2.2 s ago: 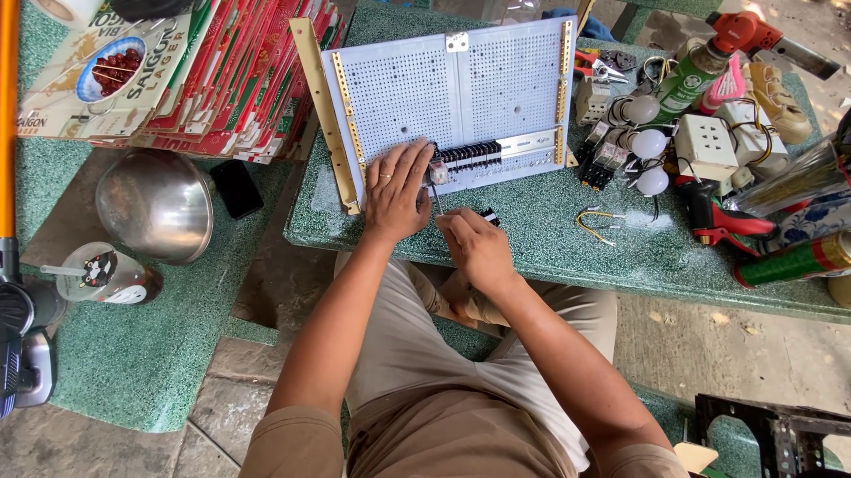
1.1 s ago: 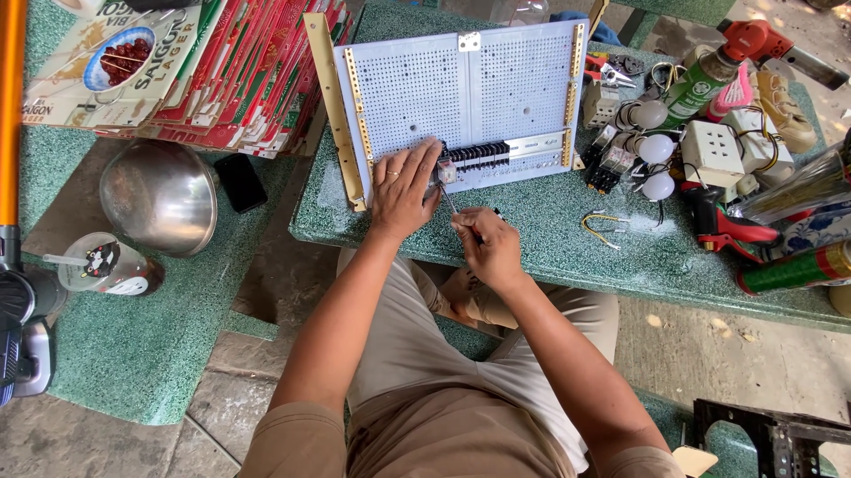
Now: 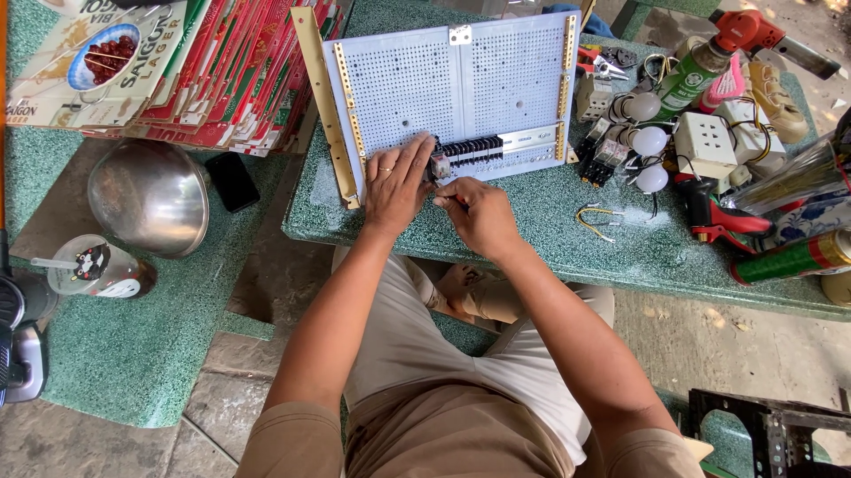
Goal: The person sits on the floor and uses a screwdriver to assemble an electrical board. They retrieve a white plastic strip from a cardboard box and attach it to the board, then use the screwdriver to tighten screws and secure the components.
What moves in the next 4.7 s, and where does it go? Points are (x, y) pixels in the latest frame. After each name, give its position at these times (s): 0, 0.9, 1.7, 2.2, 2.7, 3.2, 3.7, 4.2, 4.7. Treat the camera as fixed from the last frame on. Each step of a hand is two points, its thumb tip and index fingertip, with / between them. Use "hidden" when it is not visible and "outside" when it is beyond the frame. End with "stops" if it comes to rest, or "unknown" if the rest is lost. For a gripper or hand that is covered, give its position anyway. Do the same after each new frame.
orange and blue screwdriver: (456, 200) (468, 208) (477, 167) (520, 203) (710, 273) (677, 288) (571, 274) (515, 281) (505, 273)
clear relay with black socket: (437, 165) (437, 165) (439, 162) (432, 160) (519, 199) (565, 216) stops
left hand: (433, 182)/(432, 139) (433, 183)/(434, 139) (452, 184)/(430, 135) (441, 178)/(427, 137) (534, 228)/(517, 178) (576, 240)/(570, 194) (488, 275)/(499, 271) (434, 244)/(431, 235) (452, 255)/(447, 245)
right hand: (438, 197)/(439, 196) (453, 204)/(453, 206) (454, 168)/(456, 170) (508, 198)/(506, 196) (722, 255)/(717, 254) (684, 265)/(678, 267) (544, 281)/(552, 274) (554, 288)/(592, 295) (530, 286)/(572, 301)

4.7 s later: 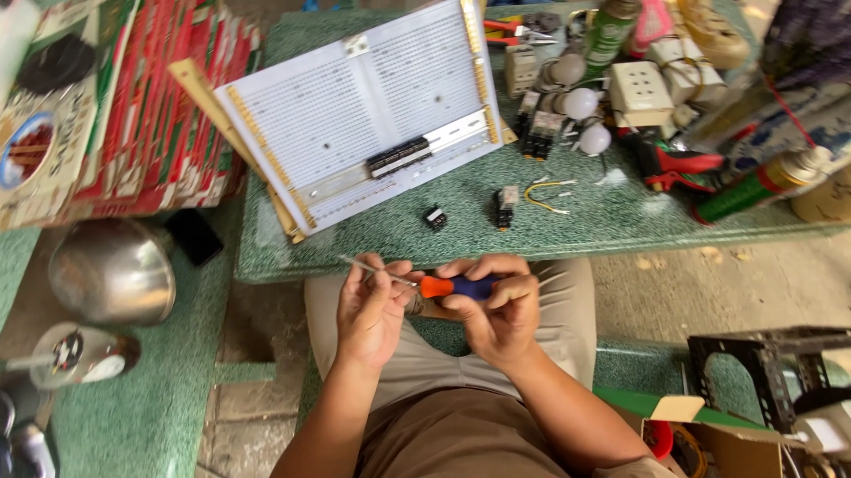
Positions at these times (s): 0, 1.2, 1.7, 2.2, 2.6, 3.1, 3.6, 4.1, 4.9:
orange and blue screwdriver: (431, 285) hidden hidden (386, 322) (387, 326) (384, 320) (329, 302) (268, 200) (267, 190)
long white slotted rail strip: hidden hidden outside outside outside (736, 416) (683, 333) (581, 196) (531, 222)
right hand: (445, 298)/(489, 304) (746, 475)/(750, 413) outside outside outside unknown

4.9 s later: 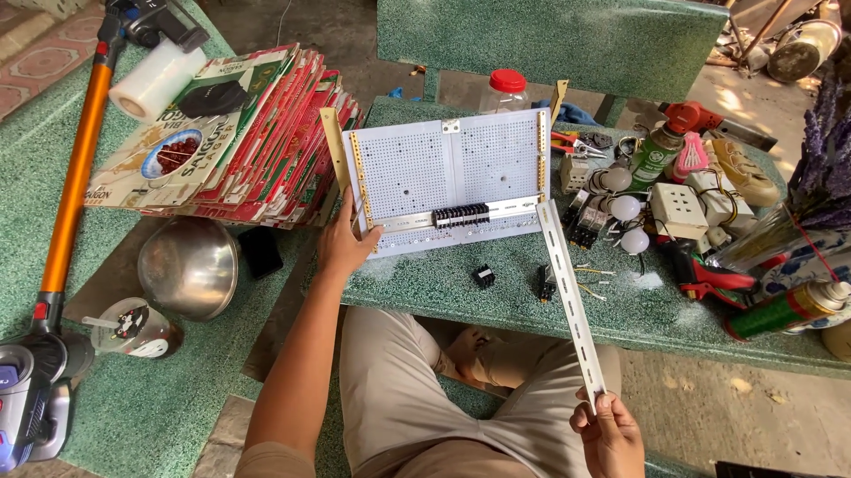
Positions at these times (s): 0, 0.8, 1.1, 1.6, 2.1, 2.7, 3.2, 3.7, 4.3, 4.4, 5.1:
orange and blue screwdriver: (356, 226) (352, 228) (352, 227) (386, 306) (431, 412) (465, 369) (594, 297) (559, 262) (551, 264) (552, 264) (559, 263)
long white slotted rail strip: (572, 303) (558, 309) (545, 313) (463, 346) (478, 385) (469, 348) (426, 293) (409, 264) (406, 266) (417, 260) (446, 233)
left hand: (381, 228)/(347, 188) (375, 230)/(345, 185) (376, 231)/(349, 183) (369, 293)/(377, 318) (462, 398)/(456, 421) (464, 342)/(492, 349) (459, 297)/(467, 251) (457, 278)/(461, 253) (455, 269)/(453, 250) (456, 253)/(457, 242) (483, 238)/(476, 217)
right hand: (602, 400)/(590, 406) (594, 400)/(582, 408) (586, 400)/(572, 405) (563, 397)/(548, 393) (504, 378)/(500, 373) (472, 398)/(477, 371) (620, 320)/(614, 306) (565, 276)/(567, 265) (555, 278)/(558, 268) (556, 278)/(560, 267) (570, 275)/(577, 267)

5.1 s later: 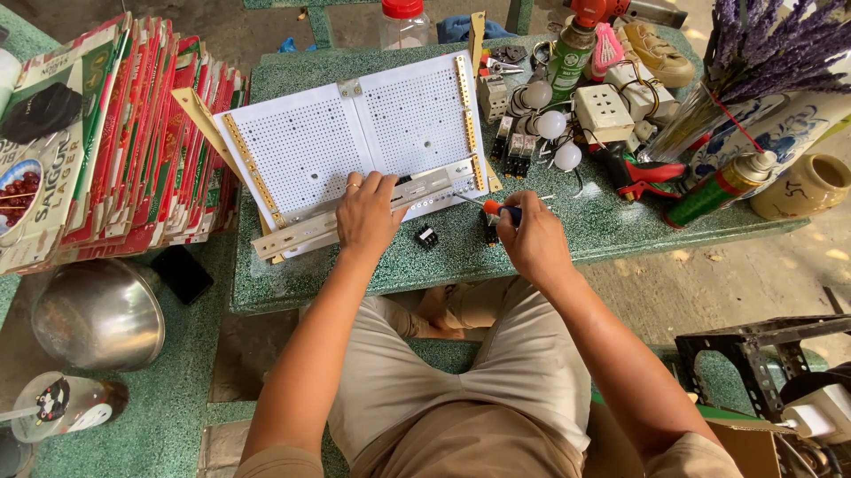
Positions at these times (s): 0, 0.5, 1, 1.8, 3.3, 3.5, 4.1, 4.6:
orange and blue screwdriver: (492, 207) (477, 211) (480, 211) (480, 209) (487, 215) (488, 217) (488, 218) (544, 217)
long white slotted rail strip: (366, 208) (363, 210) (363, 210) (363, 210) (423, 207) (428, 208) (431, 199) (433, 179)
left hand: (407, 203)/(394, 182) (406, 203)/(392, 182) (406, 202)/(392, 183) (406, 203)/(392, 183) (449, 201)/(443, 196) (453, 210)/(447, 217) (452, 197)/(453, 195) (476, 179)/(456, 137)
right hand: (505, 217)/(511, 206) (482, 215)/(480, 206) (488, 216)/(486, 205) (486, 214)/(486, 203) (491, 220)/(494, 211) (487, 225)/(494, 215) (495, 229)/(493, 227) (563, 227)/(576, 233)

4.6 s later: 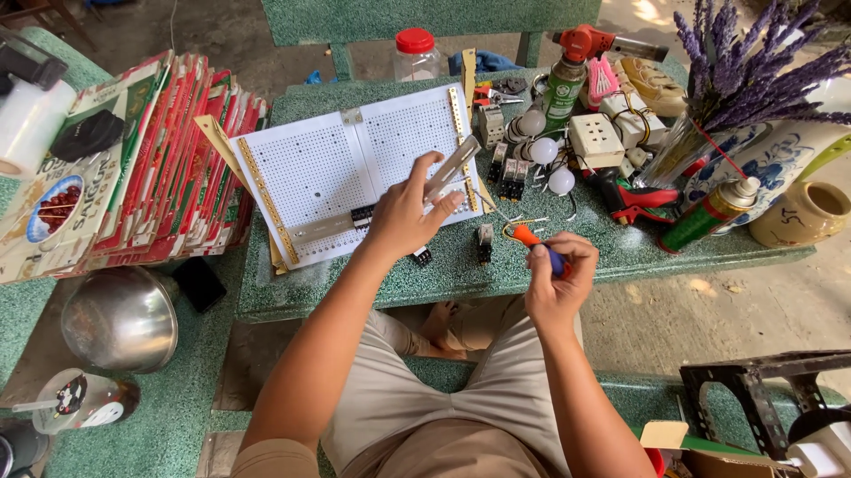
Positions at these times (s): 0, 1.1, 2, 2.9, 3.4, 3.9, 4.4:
orange and blue screwdriver: (525, 235) (543, 241) (542, 243) (537, 249) (531, 249) (523, 251) (517, 219)
long white slotted rail strip: (419, 197) (346, 124) (348, 129) (356, 144) stops
left hand: (458, 197)/(441, 158) (394, 125)/(399, 100) (395, 131)/(397, 107) (405, 146)/(403, 123) stops
right hand: (544, 245)/(556, 251) (566, 254)/(581, 258) (566, 254)/(580, 257) (561, 257)/(573, 259) (555, 258)/(567, 259) (548, 258)/(560, 259) (541, 224)/(553, 227)

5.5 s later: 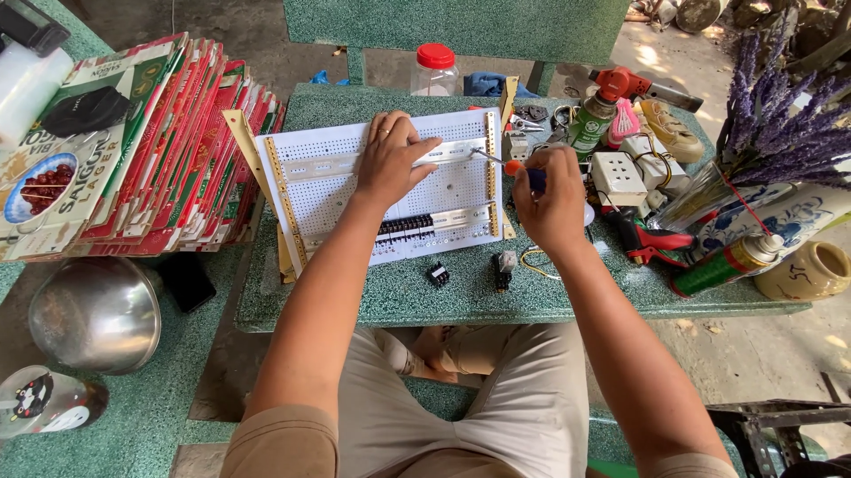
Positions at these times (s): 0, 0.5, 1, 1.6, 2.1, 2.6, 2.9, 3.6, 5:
orange and blue screwdriver: (513, 167) (501, 157) stops
right hand: (526, 169)/(531, 166) (502, 164)/(507, 146) (499, 161)/(506, 147) (506, 164)/(511, 145) (501, 174)/(507, 154) (503, 161)/(512, 150) (501, 162)/(512, 144) (501, 163)/(511, 141) (505, 169)/(508, 152)

